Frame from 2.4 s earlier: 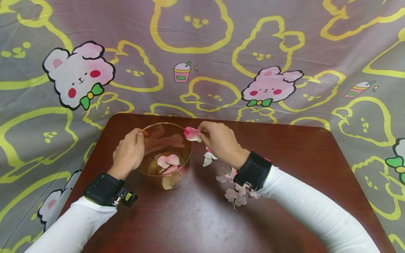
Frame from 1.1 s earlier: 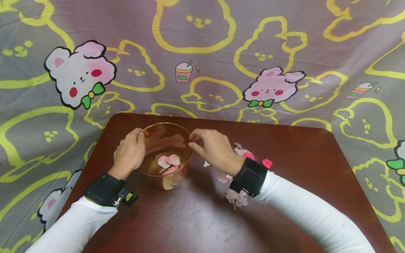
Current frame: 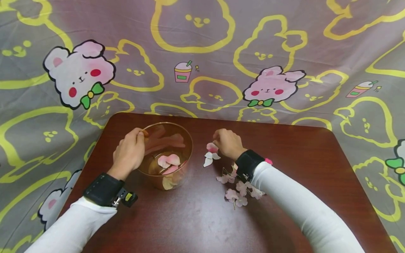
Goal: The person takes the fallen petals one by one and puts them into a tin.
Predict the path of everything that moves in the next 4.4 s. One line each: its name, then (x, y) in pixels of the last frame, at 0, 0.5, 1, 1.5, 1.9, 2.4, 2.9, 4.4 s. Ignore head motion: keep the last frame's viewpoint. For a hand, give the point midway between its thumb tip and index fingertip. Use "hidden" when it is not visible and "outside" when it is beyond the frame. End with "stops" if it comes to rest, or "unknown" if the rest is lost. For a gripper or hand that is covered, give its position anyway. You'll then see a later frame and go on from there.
light pink petal: (212, 147) (212, 147) (212, 147) (214, 149) (214, 148) (214, 143) (207, 140) (179, 145)
right hand: (205, 140) (207, 144) (210, 148) (212, 149) (211, 148) (213, 145) (204, 142) (179, 146)

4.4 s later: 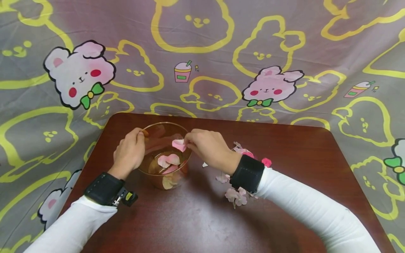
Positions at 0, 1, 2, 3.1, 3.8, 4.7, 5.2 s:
light pink petal: (179, 145) (181, 159) stops
folded white petal: (212, 156) (212, 156) (212, 156) (210, 156) (210, 150) (198, 136) (187, 135)
right hand: (179, 145) (179, 145) (198, 142) (204, 155) (202, 147) (190, 134) (179, 134)

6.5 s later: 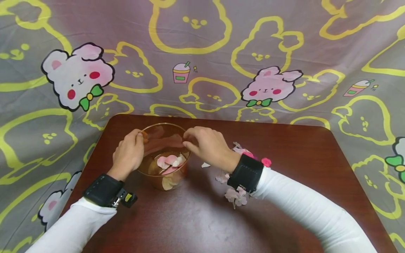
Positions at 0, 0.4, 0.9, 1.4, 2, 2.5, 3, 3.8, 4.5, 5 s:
white teardrop petal: (206, 164) (206, 164) (206, 164) (206, 164) (205, 166) (205, 165) (201, 164) (199, 146) (194, 135) (182, 142)
right hand: (177, 140) (188, 134) (194, 145) (195, 154) (198, 163) (199, 162) (196, 160) (192, 144) (187, 134) (177, 139)

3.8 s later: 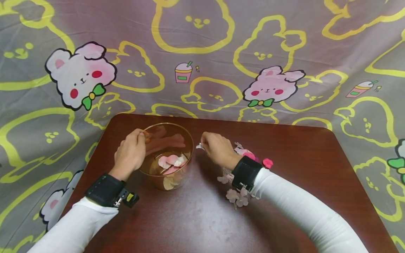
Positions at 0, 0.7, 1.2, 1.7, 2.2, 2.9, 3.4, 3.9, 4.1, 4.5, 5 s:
white teardrop petal: (200, 146) (195, 135) (184, 142) (184, 167) stops
small deep pink petal: (211, 154) (211, 154) (211, 154) (211, 154) (211, 154) (211, 154) (211, 154) (211, 154) (212, 155) (213, 151) (206, 141)
right hand: (193, 144) (188, 134) (178, 139) (174, 150) (177, 141) (197, 137) (203, 152) (206, 155) (207, 155) (207, 152) (200, 142)

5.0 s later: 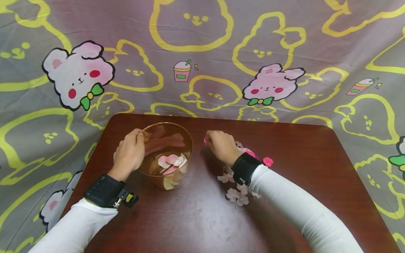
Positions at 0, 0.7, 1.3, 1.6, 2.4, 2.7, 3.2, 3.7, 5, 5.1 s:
small deep pink petal: (206, 140) (193, 132) (184, 137) (181, 140) (171, 159) stops
right hand: (200, 142) (186, 133) (178, 136) (175, 140) (174, 141) (181, 136) (206, 132) (228, 138) (259, 159) (259, 159)

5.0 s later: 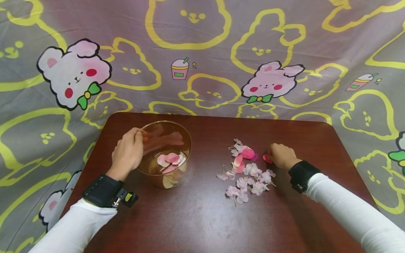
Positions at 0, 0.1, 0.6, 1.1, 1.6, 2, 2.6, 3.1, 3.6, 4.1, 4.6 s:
bright pink round petal: (267, 158) (267, 158) (263, 154) (252, 148) (235, 146) (225, 147) (206, 141) (189, 144) (179, 161) stops
right hand: (258, 156) (258, 156) (255, 153) (243, 146) (226, 146) (215, 146) (199, 141) (182, 143) (173, 146) (185, 136) (209, 135)

